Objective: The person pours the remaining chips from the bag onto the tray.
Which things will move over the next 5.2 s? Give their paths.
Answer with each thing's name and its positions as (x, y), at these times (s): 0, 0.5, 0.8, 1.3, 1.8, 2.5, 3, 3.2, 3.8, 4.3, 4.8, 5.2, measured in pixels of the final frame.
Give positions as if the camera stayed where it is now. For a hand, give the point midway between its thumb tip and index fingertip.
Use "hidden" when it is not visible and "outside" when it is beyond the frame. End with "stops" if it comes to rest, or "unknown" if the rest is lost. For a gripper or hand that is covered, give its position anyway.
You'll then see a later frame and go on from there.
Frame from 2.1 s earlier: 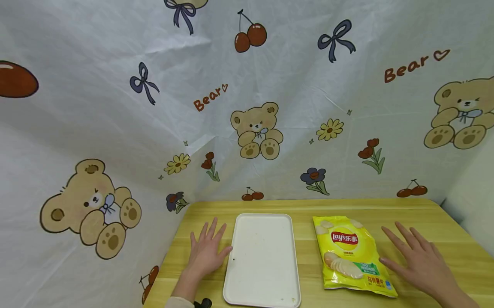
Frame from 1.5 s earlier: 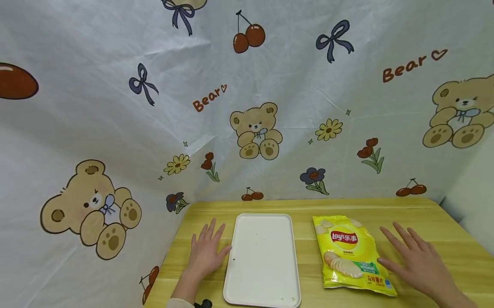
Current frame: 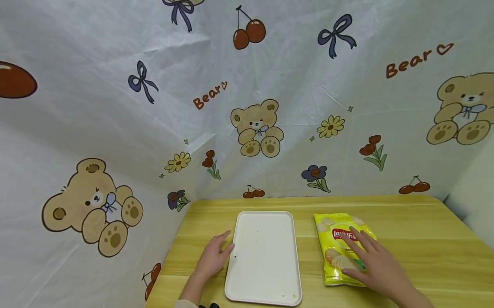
yellow Lay's chip bag: (349, 248) (349, 248) (349, 248) (349, 248) (353, 251) (354, 251) (355, 250) (355, 250) (355, 246) (352, 244) (345, 242) (340, 241)
left hand: (234, 238) (234, 239) (235, 239) (238, 240) (241, 246) stops
right hand: (345, 255) (334, 261) (327, 266) (322, 271) (323, 273) (335, 270) (337, 266) (337, 266) (338, 262) (337, 263) (330, 265) (324, 269)

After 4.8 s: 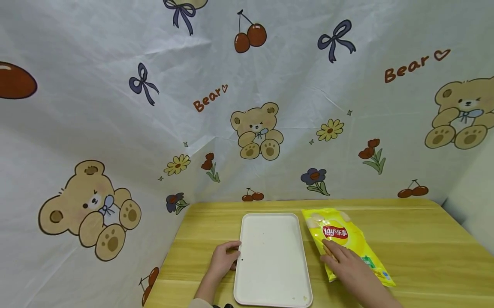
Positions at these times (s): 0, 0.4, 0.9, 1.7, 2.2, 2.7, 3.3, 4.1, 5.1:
yellow Lay's chip bag: (346, 246) (341, 245) (329, 245) (316, 249) (303, 252) (293, 254) (278, 260) (274, 254) (287, 253)
pile of potato chips: hidden hidden hidden hidden hidden hidden (296, 246) (292, 245) (279, 256)
right hand: (331, 269) (324, 273) (313, 283) (299, 298) (290, 301) (285, 301) (279, 303) (286, 273) (299, 251)

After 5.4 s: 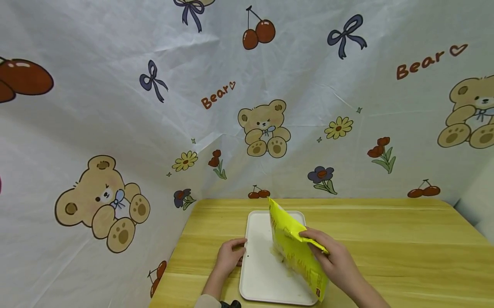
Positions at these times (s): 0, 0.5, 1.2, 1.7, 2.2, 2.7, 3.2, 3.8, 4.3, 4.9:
yellow Lay's chip bag: (296, 248) (297, 246) (297, 245) (298, 237) (302, 236) (301, 239) (301, 234) (301, 234) (302, 239) (303, 240)
right hand: (308, 243) (310, 240) (309, 235) (312, 226) (313, 222) (310, 217) (311, 213) (309, 216) (309, 218) (314, 221)

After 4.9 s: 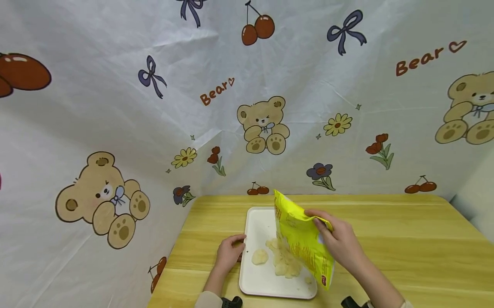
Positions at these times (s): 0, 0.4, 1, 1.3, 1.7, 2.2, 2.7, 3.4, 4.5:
yellow Lay's chip bag: (303, 236) (304, 235) (309, 232) (314, 230) (319, 231) (332, 230) (342, 233) (354, 235) (363, 231)
right hand: (314, 217) (315, 223) (321, 225) (327, 227) (332, 228) (343, 230) (353, 237) (369, 244) (378, 250)

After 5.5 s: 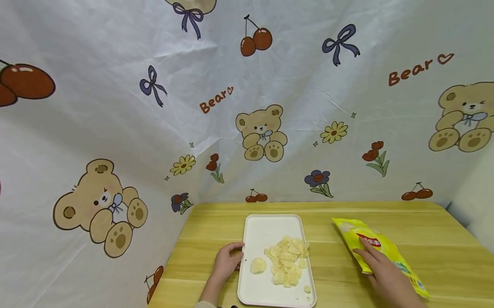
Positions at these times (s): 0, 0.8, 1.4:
right hand: (364, 265) (355, 268) (354, 275)

